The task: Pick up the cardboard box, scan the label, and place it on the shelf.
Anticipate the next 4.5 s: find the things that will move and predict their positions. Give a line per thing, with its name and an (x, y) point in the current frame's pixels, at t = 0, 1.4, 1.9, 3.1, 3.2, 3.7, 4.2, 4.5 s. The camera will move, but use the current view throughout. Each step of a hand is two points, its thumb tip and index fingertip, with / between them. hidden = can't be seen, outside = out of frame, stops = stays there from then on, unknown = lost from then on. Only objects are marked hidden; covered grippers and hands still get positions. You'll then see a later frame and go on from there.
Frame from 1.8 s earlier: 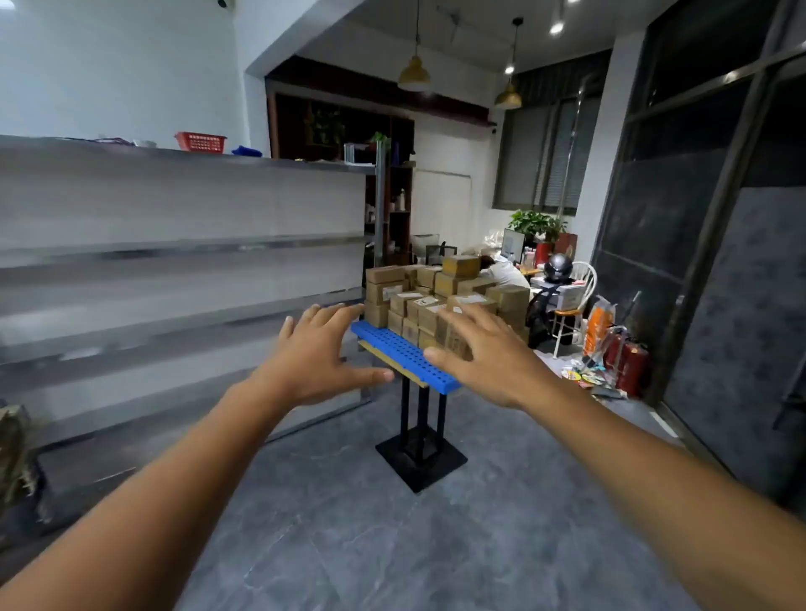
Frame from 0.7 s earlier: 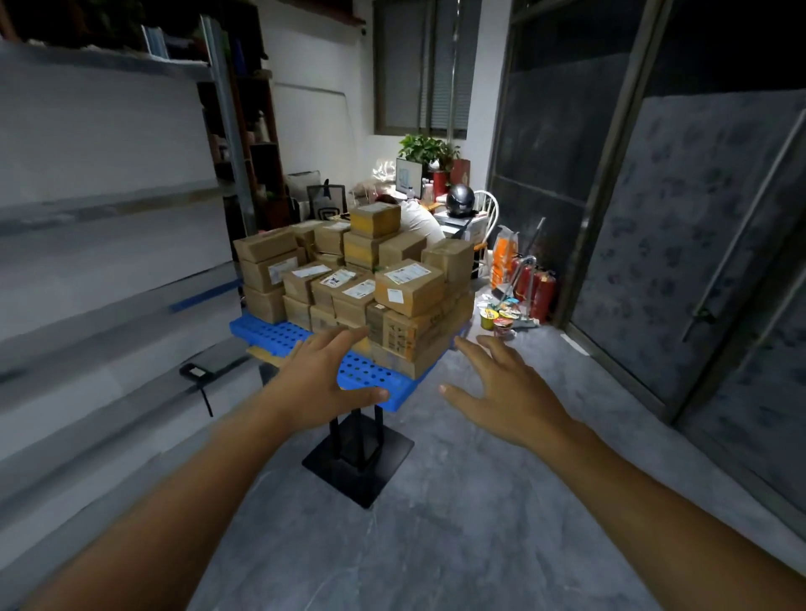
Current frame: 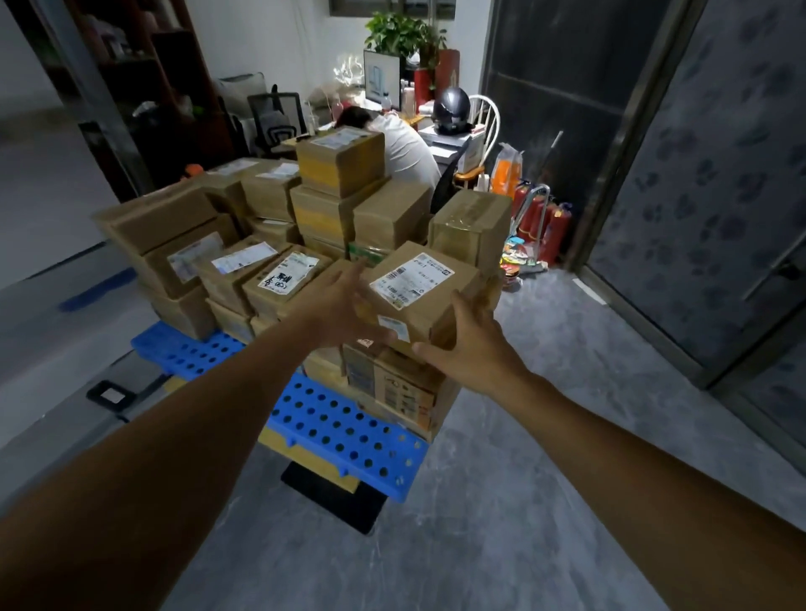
small cardboard box with two white labels: (418, 296) outside (6, 439) outside outside outside hidden hidden
black handheld barcode scanner: (111, 396) (111, 396) (100, 395) outside outside outside hidden hidden
left hand: (391, 339)/(368, 256) outside (22, 459)/outside outside outside unknown
right hand: (413, 343)/(451, 285) outside (79, 404)/(96, 388) outside outside outside unknown

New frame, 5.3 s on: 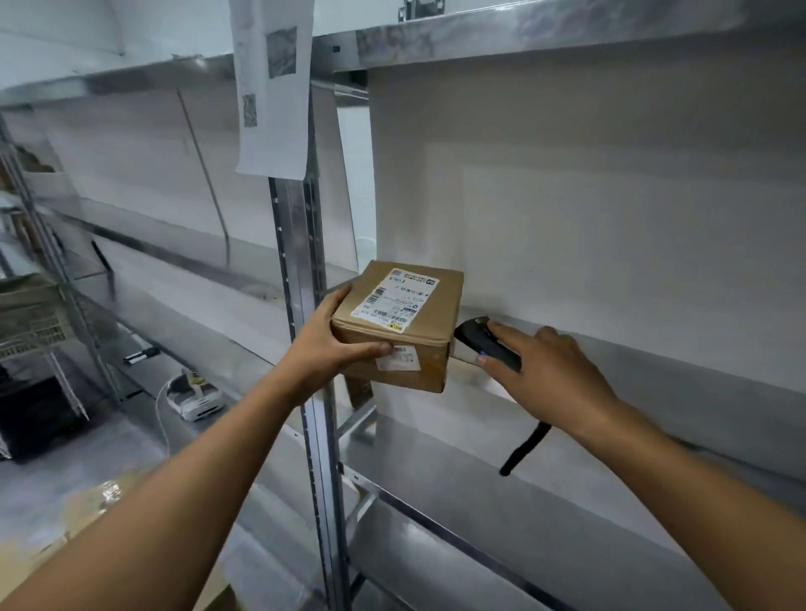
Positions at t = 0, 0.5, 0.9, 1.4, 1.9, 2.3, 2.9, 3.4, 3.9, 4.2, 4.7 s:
small cardboard box with two white labels: (399, 321) (369, 284) (378, 278) hidden hidden hidden hidden hidden hidden hidden hidden
black handheld barcode scanner: (486, 343) (439, 316) (454, 319) outside hidden hidden hidden hidden hidden hidden hidden
left hand: (391, 354)/(353, 282) (393, 330)/(362, 269) (391, 321)/(366, 259) outside/(710, 477) unknown
right hand: (482, 352)/(488, 315) (427, 322)/(436, 300) (437, 323)/(451, 295) outside unknown

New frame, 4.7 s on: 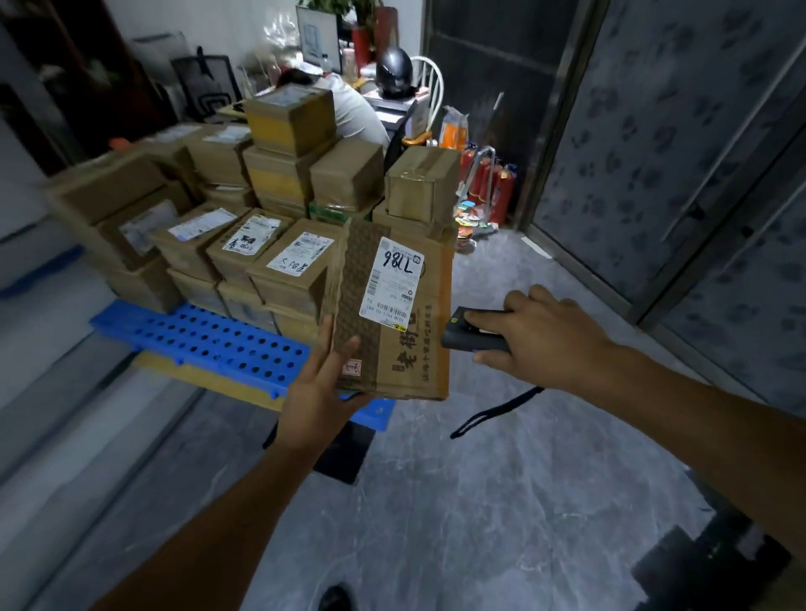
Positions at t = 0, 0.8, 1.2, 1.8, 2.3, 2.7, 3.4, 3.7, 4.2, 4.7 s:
black handheld barcode scanner: (475, 331) (136, 350) outside hidden hidden hidden hidden outside (235, 397) (318, 309)
large printed cardboard box marked 7786: (392, 309) outside outside hidden hidden hidden hidden hidden hidden hidden
left hand: (373, 401)/(357, 337) outside unknown
right hand: (472, 352)/(461, 307) (112, 376)/(139, 315) outside unknown

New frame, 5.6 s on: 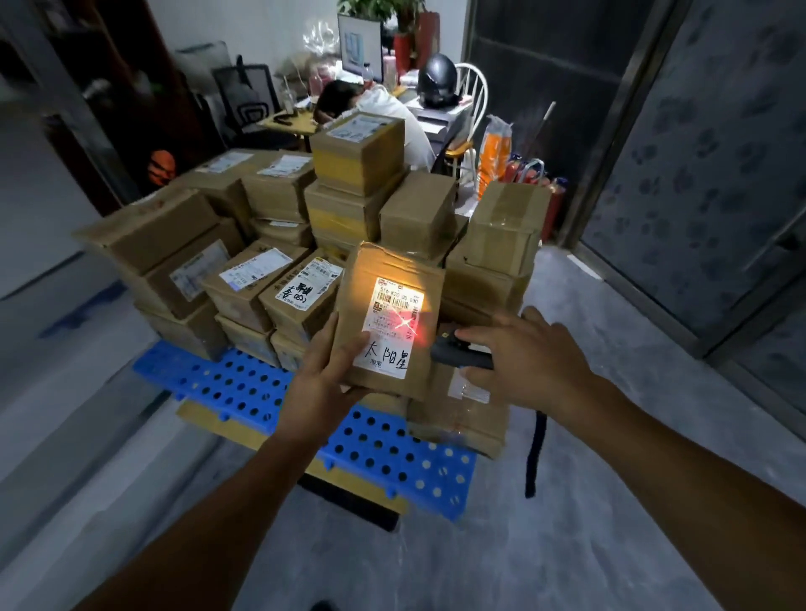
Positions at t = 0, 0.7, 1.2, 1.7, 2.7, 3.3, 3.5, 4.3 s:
black handheld barcode scanner: (461, 352) (212, 335) outside hidden hidden outside outside (441, 468)
cardboard box with three handwritten characters on its label: (389, 321) (26, 350) hidden hidden hidden hidden hidden hidden
left hand: (369, 392)/(365, 330) (77, 444)/outside unknown
right hand: (459, 363)/(454, 322) (196, 359)/(212, 302) outside unknown

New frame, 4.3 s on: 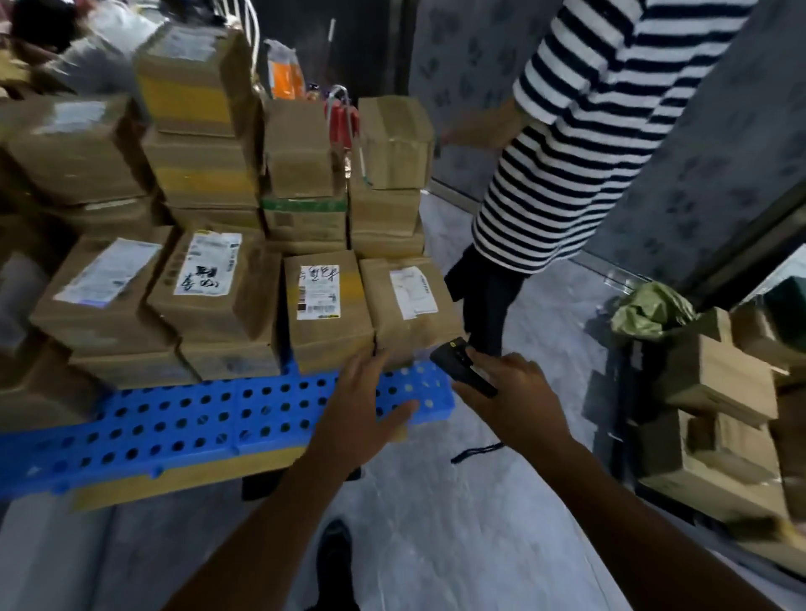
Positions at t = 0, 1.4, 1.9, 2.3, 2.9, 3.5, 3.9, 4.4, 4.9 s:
black handheld barcode scanner: (462, 367) (514, 282) (320, 292) hidden hidden hidden hidden outside (458, 404)
flat cardboard box with clear tape: (411, 306) (444, 291) (134, 349) hidden hidden hidden hidden hidden hidden
left hand: (415, 396)/(387, 346) (465, 357)/(434, 309) (246, 475)/(111, 422) unknown
right hand: (457, 387)/(468, 348) (515, 291)/(503, 273) (325, 317)/(300, 265) unknown

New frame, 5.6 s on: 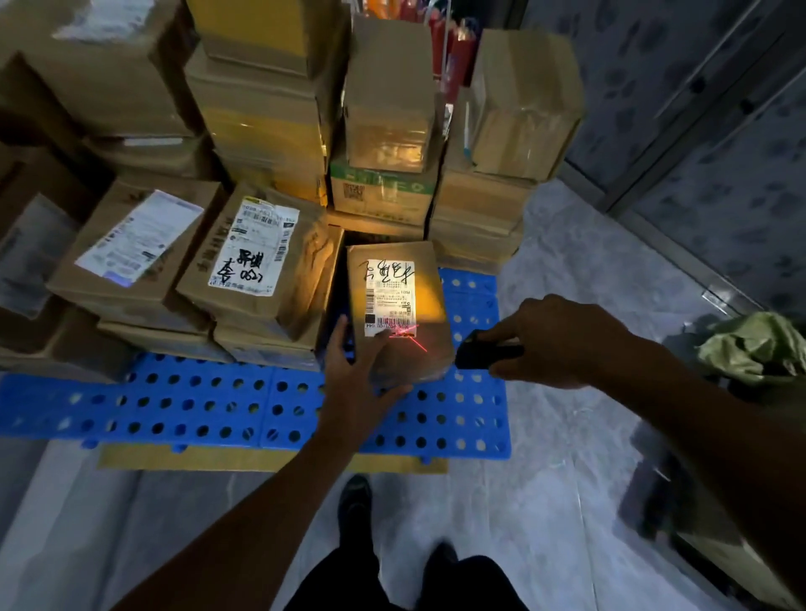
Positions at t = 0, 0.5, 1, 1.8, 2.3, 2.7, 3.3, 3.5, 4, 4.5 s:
black handheld barcode scanner: (486, 353) (519, 305) (450, 404) hidden hidden hidden hidden hidden outside (348, 400)
cardboard box with yellow tape band: (398, 309) (416, 328) (364, 463) hidden hidden hidden hidden hidden hidden hidden
left hand: (409, 385)/(387, 332) (433, 395)/(401, 343) (427, 536)/(358, 507) unknown
right hand: (485, 361)/(475, 325) (516, 320)/(509, 292) (453, 422)/(426, 391) unknown

